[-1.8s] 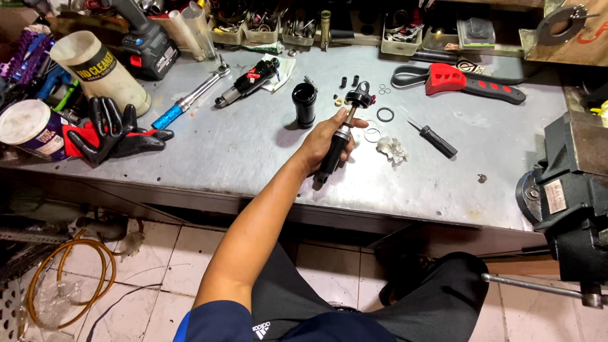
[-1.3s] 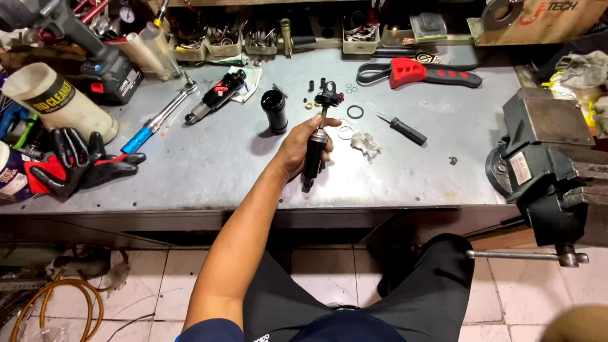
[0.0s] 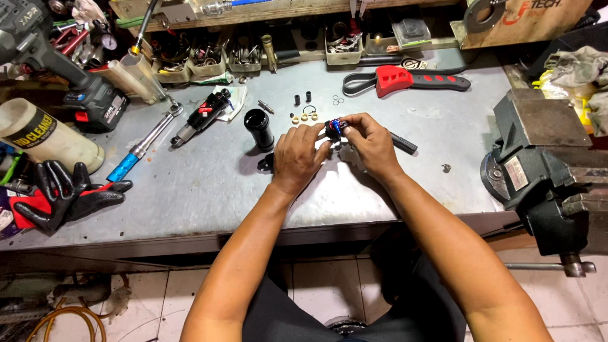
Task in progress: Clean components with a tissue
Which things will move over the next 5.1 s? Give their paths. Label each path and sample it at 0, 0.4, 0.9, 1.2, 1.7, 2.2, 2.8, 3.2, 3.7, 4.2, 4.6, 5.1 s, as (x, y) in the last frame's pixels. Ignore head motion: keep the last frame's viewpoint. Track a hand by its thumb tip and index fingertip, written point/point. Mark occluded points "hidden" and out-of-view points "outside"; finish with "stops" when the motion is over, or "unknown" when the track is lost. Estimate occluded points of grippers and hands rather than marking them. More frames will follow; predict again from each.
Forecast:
right hand: (345, 129)/(341, 119) (345, 129)/(340, 120) (348, 126)/(342, 117) (345, 128)/(340, 120) (353, 122)/(350, 109) (357, 119)/(351, 111) (355, 119)/(350, 111) (351, 123)/(350, 105) (344, 130)/(344, 128) stops

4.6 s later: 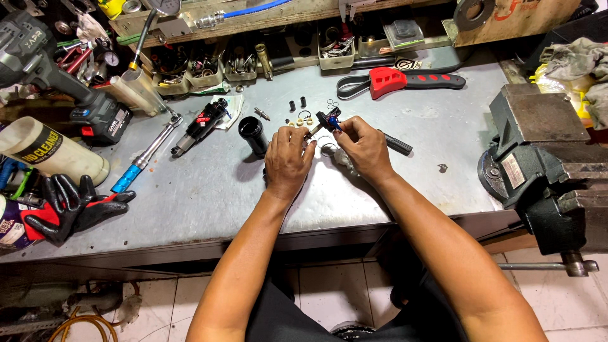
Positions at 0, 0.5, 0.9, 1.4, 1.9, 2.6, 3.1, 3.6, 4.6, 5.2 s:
black shock damper with silver piston and blue lever: (306, 138) (306, 137) (308, 137) (309, 139) (304, 138) (309, 171) (309, 171) (311, 174) (313, 171) (314, 170)
crumpled white tissue: (342, 159) (342, 159) (342, 159) (342, 159) (332, 168) (317, 184) (318, 180) (319, 176) hidden hidden
left hand: (314, 141)/(307, 132) (313, 141)/(306, 134) (315, 141)/(308, 133) (317, 146)/(308, 130) (315, 147)/(302, 131) (313, 181)/(303, 164) (312, 180)/(305, 163) (320, 181)/(308, 167) (320, 181)/(307, 166) (321, 180)/(303, 169)
right hand: (337, 132)/(337, 131) (338, 132)/(338, 131) (338, 131)/(338, 131) (340, 130)/(340, 132) (337, 159)/(338, 156) (318, 166)/(314, 161) (323, 174)/(314, 163) (334, 175)/(317, 158) (338, 171)/(331, 161) (323, 172)/(326, 164)

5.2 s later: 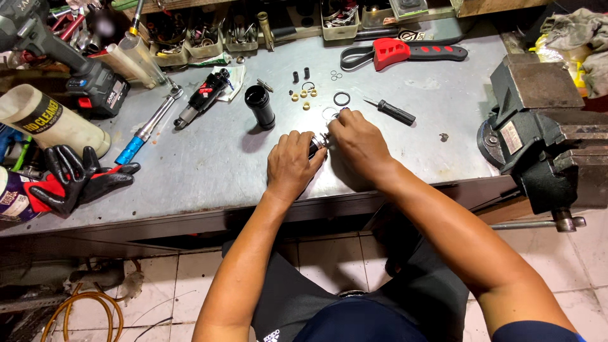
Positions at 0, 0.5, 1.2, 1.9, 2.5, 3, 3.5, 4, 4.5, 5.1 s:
black shock damper with silver piston and blue lever: (321, 140) (318, 139) (318, 142) (319, 141) (320, 140) (318, 139) (323, 134) (323, 134) (330, 134) (340, 131)
crumpled white tissue: hidden hidden hidden (333, 136) (327, 133) (322, 131) (335, 153) (352, 138) (337, 154) (340, 134)
left hand: (328, 150)/(310, 139) (328, 151)/(309, 140) (323, 151)/(308, 140) (326, 152)/(310, 140) (325, 149)/(311, 139) (319, 150)/(309, 138) (314, 133)/(318, 138) (314, 134)/(319, 137) (324, 141)/(325, 129) (335, 147)/(336, 124)
right hand: (330, 142)/(333, 134) (334, 137)/(333, 132) (335, 146)/(325, 135) (343, 140)/(333, 124) (326, 143)/(322, 135) (323, 144)/(322, 138) (341, 138)/(334, 126) (358, 133)/(355, 129) (335, 136)/(338, 139) (349, 117)/(352, 125)

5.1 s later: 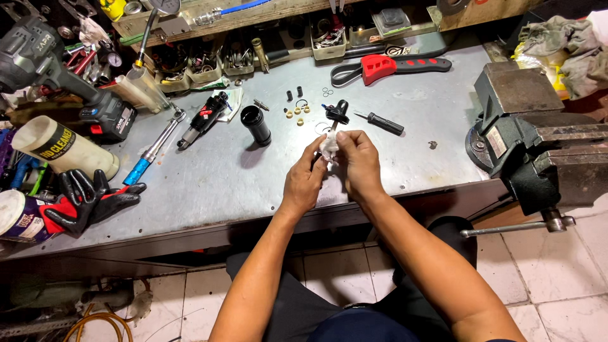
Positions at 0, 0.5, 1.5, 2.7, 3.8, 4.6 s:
left hand: (324, 158)/(324, 137) (330, 162)/(318, 153) (333, 151)/(331, 163) (328, 156)/(325, 161) (332, 162)/(328, 165) (342, 161)/(328, 164)
right hand: (336, 130)/(340, 137) (320, 134)/(323, 140) (344, 134)/(342, 137) (337, 138)/(341, 131) (345, 139)/(345, 137) (348, 136)/(359, 135)

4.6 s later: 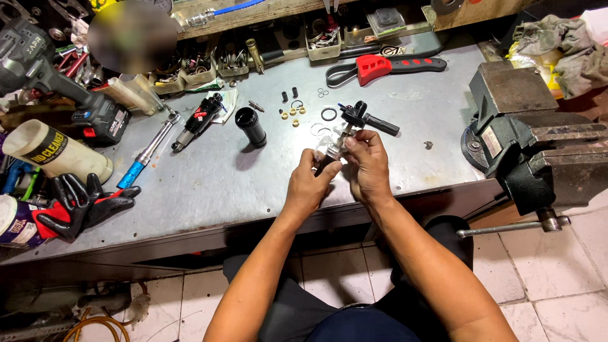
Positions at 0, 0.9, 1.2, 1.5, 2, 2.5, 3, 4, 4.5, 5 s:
black shock damper with silver piston and blue lever: (333, 151) (317, 149) (321, 151) (322, 151) (319, 149) (323, 153) (314, 146) (320, 158) (323, 155) (328, 154)
crumpled white tissue: (334, 142) (332, 152) (330, 151) (332, 152) (333, 158) (335, 148) (351, 159) (330, 142) stops
left hand: (338, 161)/(324, 165) (314, 154)/(320, 163) (318, 156)/(322, 163) (320, 157)/(323, 164) (317, 156)/(320, 163) (322, 158)/(323, 164) (310, 153)/(310, 145) (326, 169)/(323, 148) (320, 160)/(323, 153) (326, 160)/(327, 164)
right hand: (344, 136)/(355, 135) (330, 135)/(331, 134) (328, 133)/(331, 137) (329, 134)/(328, 132) (330, 149)/(327, 149) (330, 137)/(329, 138) (351, 161)/(344, 144) (338, 145)/(329, 144) (336, 138)/(336, 133) (332, 133)/(335, 133)

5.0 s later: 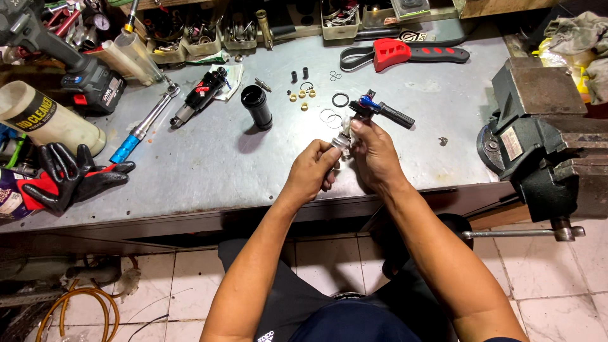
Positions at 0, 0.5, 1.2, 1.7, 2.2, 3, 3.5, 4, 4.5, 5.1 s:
black shock damper with silver piston and blue lever: (341, 142) (344, 138) (325, 130) (324, 128) (324, 130) (321, 130) (323, 127) (326, 119) (339, 136) (325, 147)
crumpled white tissue: (348, 129) (352, 121) (349, 149) (361, 131) (328, 137) (340, 147) (342, 140) (341, 135) (356, 137) (370, 128)
left hand: (339, 148)/(338, 153) (330, 141)/(339, 160) (321, 140)/(320, 143) (311, 138)/(322, 141) (313, 141)/(320, 141) (325, 143)/(315, 142) (309, 132)/(325, 162) (330, 134)/(325, 121) (328, 160)/(331, 148) (329, 156)/(318, 139)
right hand: (349, 120)/(352, 120) (357, 113)/(354, 117) (331, 147)/(336, 150) (364, 137)/(363, 114) (325, 140)/(320, 132) (333, 139)/(330, 132) (337, 137)/(337, 135) (342, 130)/(344, 122) (352, 137)/(352, 129) (364, 129)/(362, 115)

